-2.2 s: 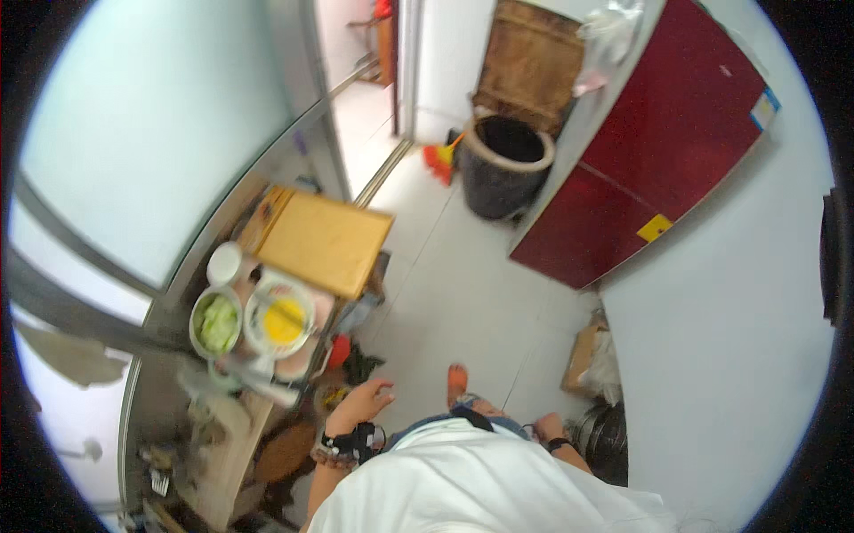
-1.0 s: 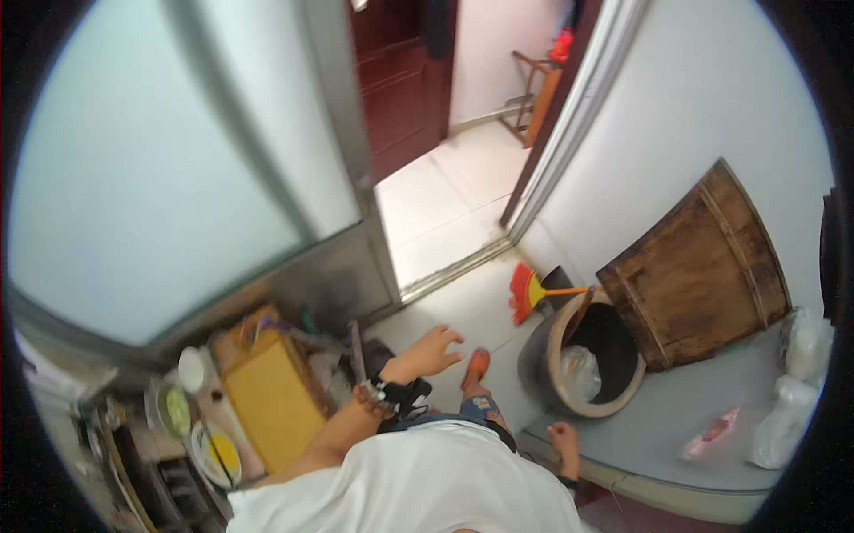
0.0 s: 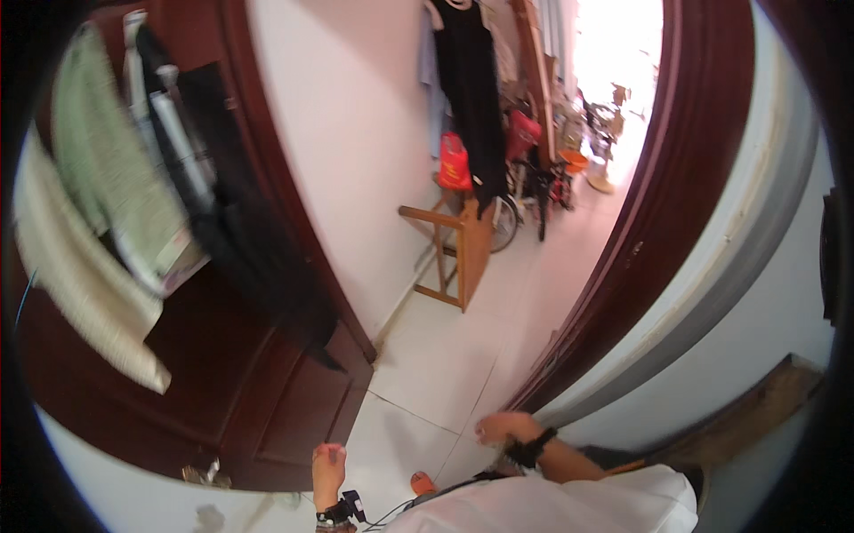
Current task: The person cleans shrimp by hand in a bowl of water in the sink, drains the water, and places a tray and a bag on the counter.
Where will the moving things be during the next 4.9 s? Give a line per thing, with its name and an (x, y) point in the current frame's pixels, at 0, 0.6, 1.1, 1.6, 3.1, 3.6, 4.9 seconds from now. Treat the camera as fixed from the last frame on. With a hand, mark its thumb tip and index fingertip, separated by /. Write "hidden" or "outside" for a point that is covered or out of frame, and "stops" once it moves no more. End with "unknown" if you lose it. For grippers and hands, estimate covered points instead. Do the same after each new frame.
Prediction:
left hand: (347, 449)/(340, 447) (409, 278)/(402, 271) (497, 184)/(497, 184) (574, 169)/(577, 166) (547, 214)/(542, 218) (602, 173)/(600, 175) (635, 163)/(634, 164)
right hand: (482, 437)/(482, 429) (473, 286)/(474, 284) (566, 339)/(568, 345) (590, 294)/(593, 298) (638, 189)/(637, 193) (650, 250)/(652, 253) (677, 206)/(675, 207)

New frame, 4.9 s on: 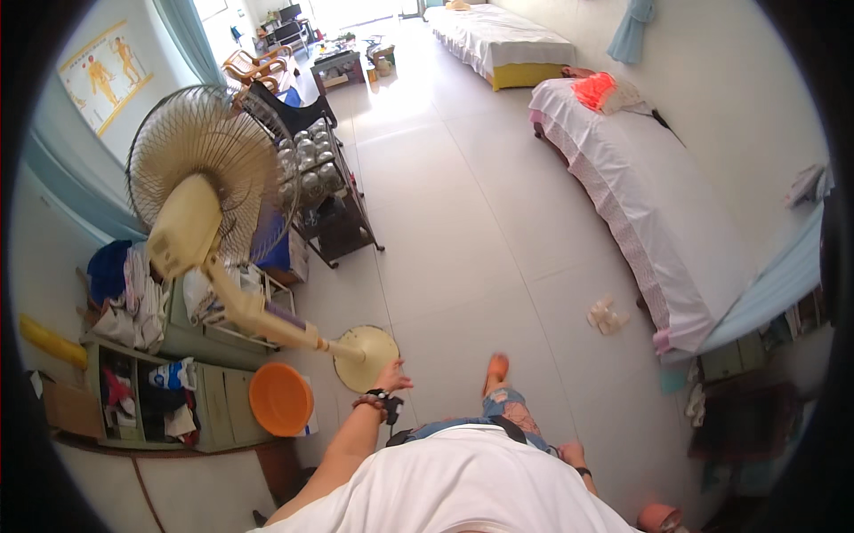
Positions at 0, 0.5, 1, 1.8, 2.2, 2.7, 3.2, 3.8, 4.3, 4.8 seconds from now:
white paper tissue: hidden (326, 124) (326, 124) (326, 124) (326, 124) (337, 141) (321, 119) (342, 67) (395, 82) (426, 79)
left hand: (400, 377)/(402, 364) (392, 288)/(396, 300) (388, 185)/(388, 189) (384, 186)/(386, 188) (399, 166)/(396, 172) (418, 111)/(420, 114) (371, 99)/(374, 105) (345, 66)/(341, 71) (396, 62)/(410, 66) (436, 74)/(439, 73)
right hand: (560, 448)/(557, 446) (581, 284)/(578, 283) (530, 196)/(531, 200) (413, 96)/(415, 97) (352, 120)/(354, 122) (354, 139)/(354, 141) (324, 130)/(325, 132) (347, 67)/(348, 69) (392, 71)/(394, 73) (425, 81)/(430, 85)

